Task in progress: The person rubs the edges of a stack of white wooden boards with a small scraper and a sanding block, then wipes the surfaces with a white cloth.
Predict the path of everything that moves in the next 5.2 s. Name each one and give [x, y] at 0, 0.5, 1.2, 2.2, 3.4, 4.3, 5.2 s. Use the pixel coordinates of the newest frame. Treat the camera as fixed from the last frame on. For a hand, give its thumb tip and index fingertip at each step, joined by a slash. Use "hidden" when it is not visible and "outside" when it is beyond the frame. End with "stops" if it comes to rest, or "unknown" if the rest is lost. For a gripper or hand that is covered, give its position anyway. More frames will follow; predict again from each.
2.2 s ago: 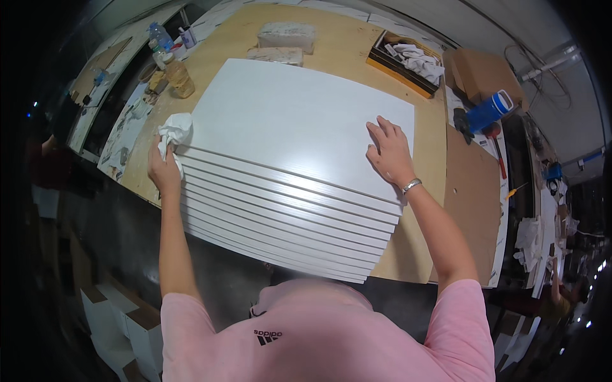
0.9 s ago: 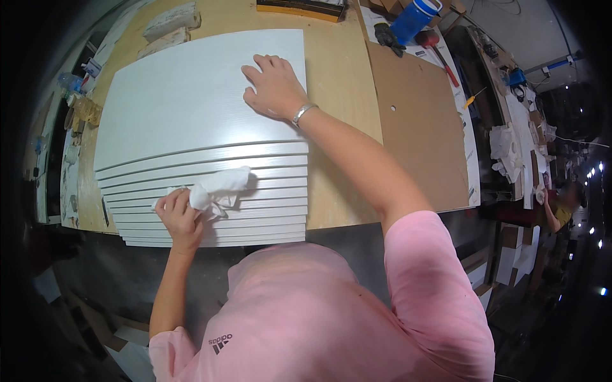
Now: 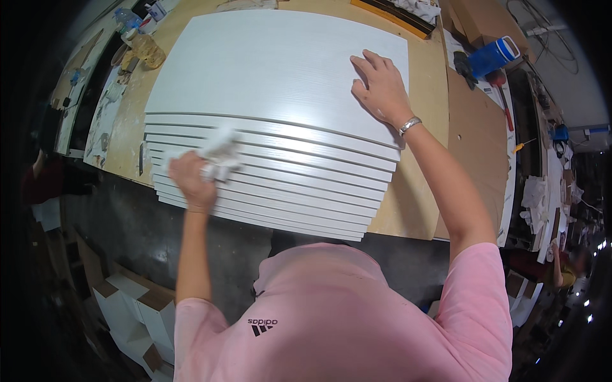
white cloth: [216, 159] [270, 194] [268, 170] [385, 230] [287, 202] [280, 174] [389, 203]
left hand: [212, 166]/[205, 162] [287, 220]/[293, 204] [246, 177]/[243, 157] [369, 241]/[381, 232] [286, 218]/[284, 212] [286, 192]/[278, 173] [379, 216]/[396, 207]
right hand: [356, 81]/[355, 59] [358, 82]/[353, 58] [366, 82]/[362, 60] [348, 71]/[350, 61] [359, 73]/[357, 58] [351, 74]/[351, 64] [345, 79]/[341, 64]

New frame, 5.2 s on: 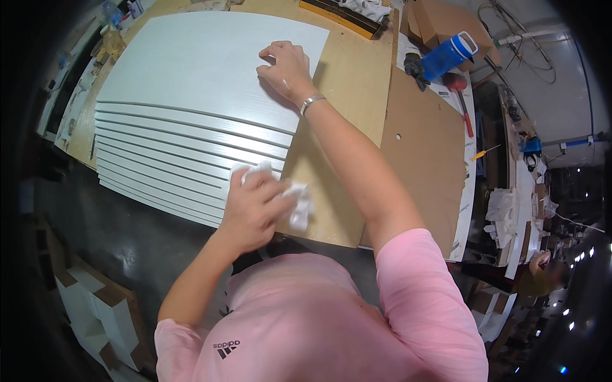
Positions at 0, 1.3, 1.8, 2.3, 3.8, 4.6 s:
white cloth: [285, 195] [86, 139] stops
small light grey sanding block: [71, 126] [71, 126] [80, 129] [88, 107] [97, 117] [92, 128]
left hand: [277, 210]/[295, 201] [77, 135]/[77, 136] [80, 133]/[77, 134] [91, 120]/[88, 105] [100, 125]/[99, 113] [98, 137]/[94, 127]
right hand: [259, 71]/[260, 58] [290, 71]/[298, 61] [267, 69]/[278, 62] stops

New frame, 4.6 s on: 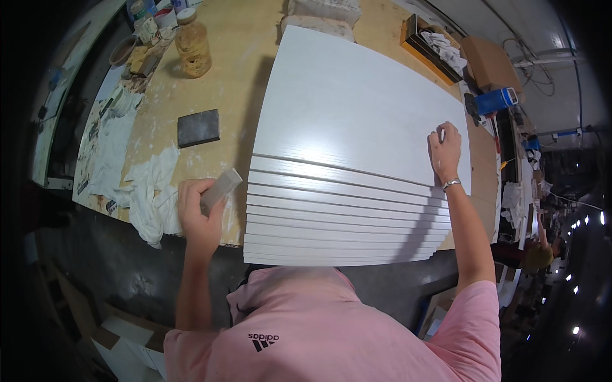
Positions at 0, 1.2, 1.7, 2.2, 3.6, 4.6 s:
small light grey sanding block: [220, 189] [227, 210] [228, 223] [227, 220] [228, 269] [361, 243]
left hand: [221, 198]/[214, 184] [230, 215]/[221, 205] [233, 227]/[224, 218] [231, 226]/[224, 216] [231, 272]/[223, 262] [334, 240]/[353, 233]
right hand: [434, 134]/[440, 128] [437, 132]/[442, 127] [437, 131]/[442, 126] [437, 130]/[442, 126] [438, 128]/[444, 126] [397, 220]/[380, 205]

